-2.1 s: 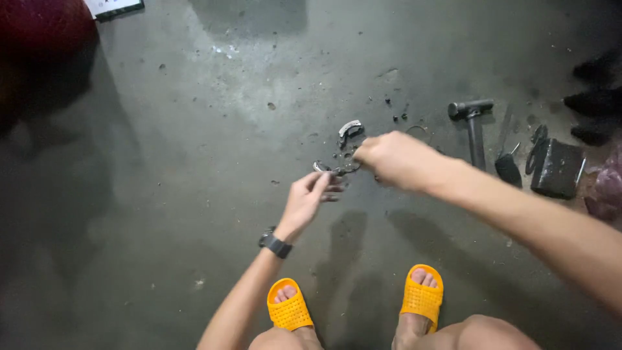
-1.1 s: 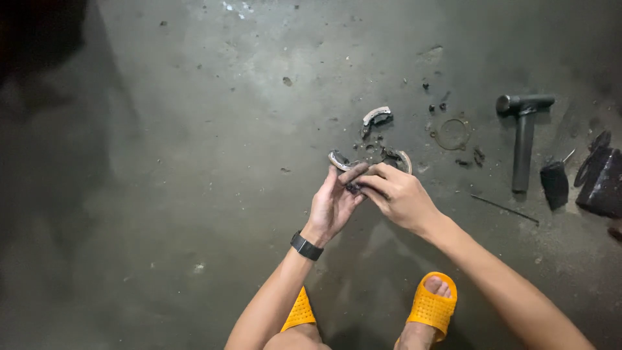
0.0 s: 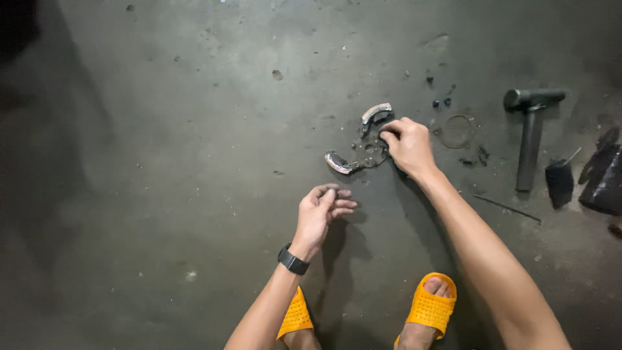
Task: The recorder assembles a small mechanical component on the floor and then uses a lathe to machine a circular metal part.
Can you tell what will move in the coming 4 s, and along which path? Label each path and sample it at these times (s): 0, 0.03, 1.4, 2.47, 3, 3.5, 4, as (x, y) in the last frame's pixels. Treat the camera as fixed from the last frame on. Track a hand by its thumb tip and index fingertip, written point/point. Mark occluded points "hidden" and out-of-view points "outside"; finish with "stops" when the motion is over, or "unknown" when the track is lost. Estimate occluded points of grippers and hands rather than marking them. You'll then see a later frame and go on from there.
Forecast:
small black rubber damper: hidden hidden (368, 193) (382, 158) (374, 159) stops
small black rubber damper: hidden hidden hidden (347, 197) (358, 198) (353, 140) (353, 141)
left hand: (331, 190)/(339, 187) (331, 190)/(340, 187) (361, 198)/(366, 193) (343, 199)/(355, 183) (351, 198)/(352, 183) (326, 187)/(333, 185) (326, 173)/(319, 158)
right hand: (384, 133)/(384, 128) (384, 132)/(385, 126) (373, 206)/(375, 196) (389, 169)/(389, 158) (362, 206)/(360, 191) (355, 144)/(356, 136) (406, 131)/(411, 121)

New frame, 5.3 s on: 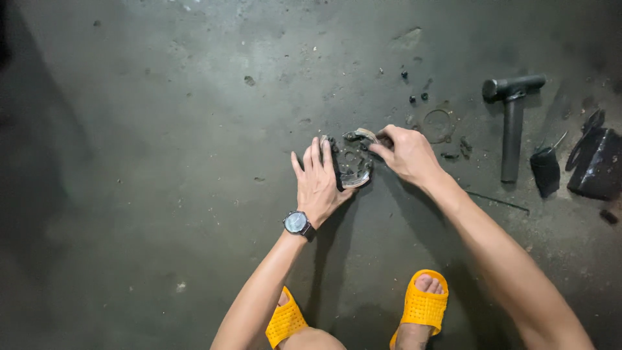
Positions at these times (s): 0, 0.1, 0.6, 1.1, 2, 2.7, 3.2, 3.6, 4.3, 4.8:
three-shoe centrifugal clutch assembly: (352, 160) (352, 160) (351, 162) (339, 160) (351, 223) (366, 231) (356, 224) (357, 237) (361, 223) (346, 175)
left hand: (357, 185)/(324, 140) (356, 184)/(325, 140) (354, 186)/(325, 140) (306, 205)/(291, 174) (368, 275)/(334, 175) (375, 279)/(362, 205) (374, 277)/(338, 175) (379, 290)/(352, 202) (374, 277)/(354, 181) (356, 226)/(332, 164)
right hand: (372, 147)/(381, 138) (374, 141)/(384, 136) (371, 146)/(384, 145) (342, 187)/(320, 136) (357, 266)/(355, 175) (395, 221)/(353, 183) (365, 271)/(365, 170) (375, 261)/(370, 172) (372, 266)/(358, 176) (339, 201)/(349, 148)

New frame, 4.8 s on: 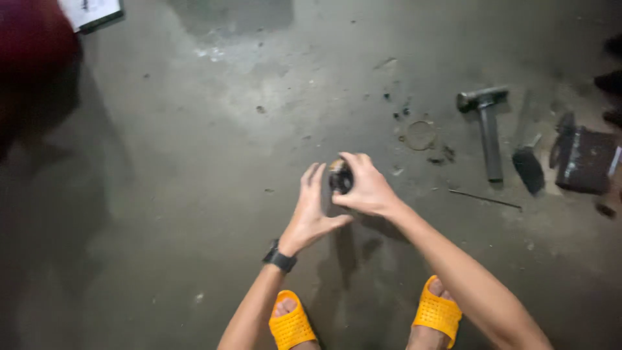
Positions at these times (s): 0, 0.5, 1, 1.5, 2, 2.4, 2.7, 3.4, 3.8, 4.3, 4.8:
three-shoe centrifugal clutch assembly: (341, 177) (348, 168) (348, 168) (347, 165) (348, 169) (346, 184) (337, 158) (336, 159) (336, 159) (335, 174) (350, 166)
small dark clutch spring: (436, 160) (397, 178) (359, 194) (347, 179) hidden hidden hidden hidden hidden hidden hidden
small dark clutch spring: (448, 156) (448, 156) (448, 156) (448, 156) (448, 156) (448, 156) (454, 159) (344, 178) hidden hidden hidden
left hand: (350, 217)/(325, 163) (337, 196)/(333, 182) (354, 200)/(355, 189) (352, 182)/(347, 178) (341, 180)/(333, 164) (349, 204)/(346, 161) (349, 190)/(342, 150) (336, 187)/(333, 179) (333, 178)/(331, 170) (353, 196)/(326, 158) (355, 187)/(353, 152)
right hand: (336, 198)/(342, 153) (417, 165)/(419, 150) (367, 197)/(366, 188) (374, 167)/(376, 158) (359, 169)/(365, 150) (412, 168)/(415, 161) (448, 160)/(458, 157) (362, 179)/(360, 167) (352, 164)/(353, 150) (356, 178)/(362, 177) (443, 151)/(448, 143)

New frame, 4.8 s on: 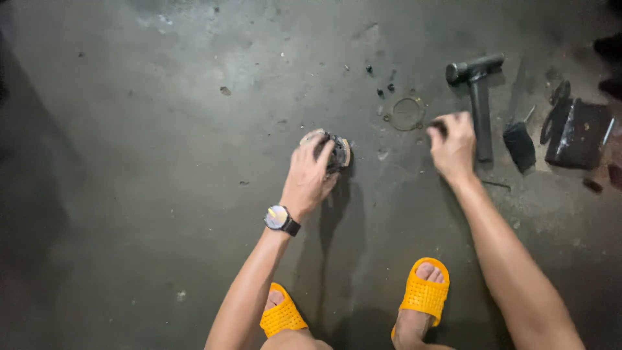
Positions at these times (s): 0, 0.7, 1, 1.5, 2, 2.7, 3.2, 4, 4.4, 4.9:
three-shoe centrifugal clutch assembly: (328, 154) (325, 153) (325, 152) (325, 154) (335, 179) (338, 179) (338, 177) (345, 188) (344, 177) (337, 182)
thin metal hook rod: (491, 183) (491, 183) (491, 183) (463, 180) (349, 181) (333, 190) (322, 185) (358, 172) (378, 165) (343, 178)
small dark clutch spring: (435, 126) (319, 167) hidden hidden hidden hidden hidden hidden hidden hidden
left hand: (335, 177)/(331, 139) (322, 172)/(318, 163) (327, 171)/(323, 164) (326, 186)/(313, 129) (328, 195)/(305, 164) (329, 183)/(318, 161) (326, 179)/(315, 166) (324, 171)/(321, 165) (338, 207)/(350, 158) (336, 198)/(316, 175)
right hand: (428, 130)/(434, 122) (369, 160)/(367, 154) (440, 170)/(440, 162) (465, 188)/(476, 180) (367, 180)/(371, 176) (352, 194)/(347, 187) (343, 191)/(340, 183) (319, 169)/(321, 164) (395, 167)/(397, 159) (356, 177)/(357, 172)

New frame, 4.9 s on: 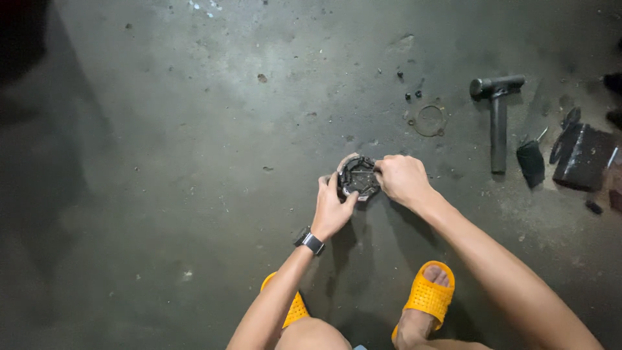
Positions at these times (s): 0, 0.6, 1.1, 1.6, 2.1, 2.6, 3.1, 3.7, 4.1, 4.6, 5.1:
thin metal hook rod: (369, 172) (359, 184) (357, 184) (373, 176) (391, 168) (377, 173) (368, 177) (364, 182) (362, 181) (377, 171) (393, 161)
left hand: (355, 194)/(338, 170) (349, 178)/(340, 161) (349, 177)/(340, 163) (345, 174)/(341, 166) (357, 174)/(345, 158) (366, 190)/(339, 164) (357, 180)/(345, 153) (354, 176)/(345, 162) (355, 174)/(345, 158) (348, 171)/(344, 163) (357, 173)/(347, 163)
right hand: (377, 176)/(378, 171) (370, 194)/(370, 188) (365, 191)/(364, 188) (357, 184)/(360, 184) (401, 174)/(407, 169) (385, 176)/(391, 174) (377, 181)/(378, 175) (374, 189)/(374, 185) (371, 186)/(371, 181) (363, 184)/(365, 181) (393, 166)/(394, 163)

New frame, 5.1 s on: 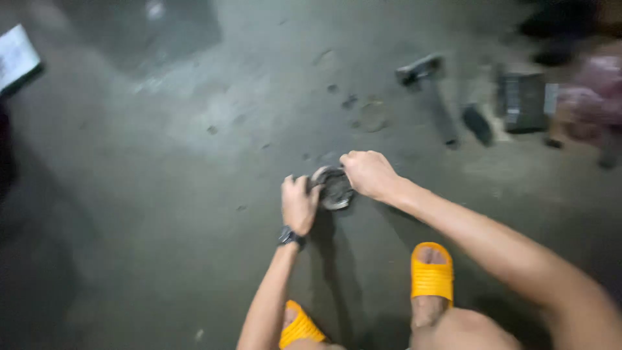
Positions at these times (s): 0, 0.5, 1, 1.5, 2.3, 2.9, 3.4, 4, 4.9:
three-shoe centrifugal clutch assembly: (333, 187) (330, 190) (330, 190) (336, 181) (308, 176) (311, 179) (312, 175) (314, 177) (305, 170)
thin metal hook rod: (353, 166) (364, 152) stops
dark-handled pliers: (491, 96) (491, 96) (487, 78) (430, 168) (346, 185) (315, 177) (319, 171) (324, 176) (313, 169)
left hand: (320, 187)/(308, 182) (304, 208)/(286, 182) (315, 199)/(298, 174) (334, 207)/(338, 163) (325, 189)/(288, 164) (326, 190)/(289, 165) (325, 189)/(289, 165) (325, 189)/(291, 165) (318, 183)/(283, 157)
right hand: (349, 171)/(350, 168) (479, 102)/(479, 100) (482, 84)/(500, 74) (423, 183)/(419, 172) (345, 179)/(344, 174) (308, 170)/(306, 167) (310, 167)/(307, 166) (312, 170)/(308, 167) (305, 160)/(303, 158)

